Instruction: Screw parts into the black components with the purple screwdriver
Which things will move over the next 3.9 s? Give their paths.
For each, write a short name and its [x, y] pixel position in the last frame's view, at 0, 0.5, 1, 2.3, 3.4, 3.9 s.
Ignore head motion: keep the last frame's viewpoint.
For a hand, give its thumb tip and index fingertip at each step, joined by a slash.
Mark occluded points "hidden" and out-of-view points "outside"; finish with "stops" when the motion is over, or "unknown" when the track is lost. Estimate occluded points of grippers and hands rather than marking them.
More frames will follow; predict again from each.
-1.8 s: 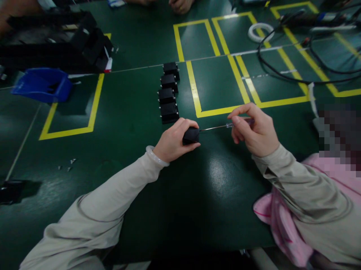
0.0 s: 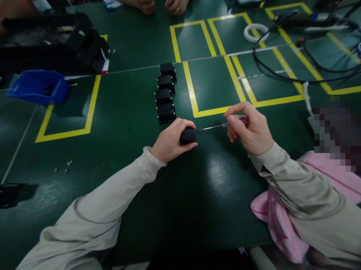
purple screwdriver: [225, 125] [224, 124] [224, 125] [222, 128] [206, 119] [201, 118]
left hand: [195, 144]/[194, 130] [195, 144]/[194, 130] [195, 145]/[192, 123] [194, 149]/[192, 134] [193, 134]/[192, 130] [194, 134]/[192, 133]
right hand: [226, 116]/[229, 118] [225, 116]/[228, 119] [226, 117]/[228, 121] [218, 123]/[226, 127] [203, 118]/[197, 112] [198, 121]/[198, 116]

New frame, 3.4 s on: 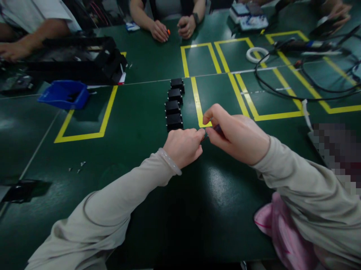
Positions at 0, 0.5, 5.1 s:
purple screwdriver: [212, 130] [208, 129] [192, 132]
right hand: [209, 129]/[204, 124] [205, 132]/[204, 128] [195, 150]/[187, 140]

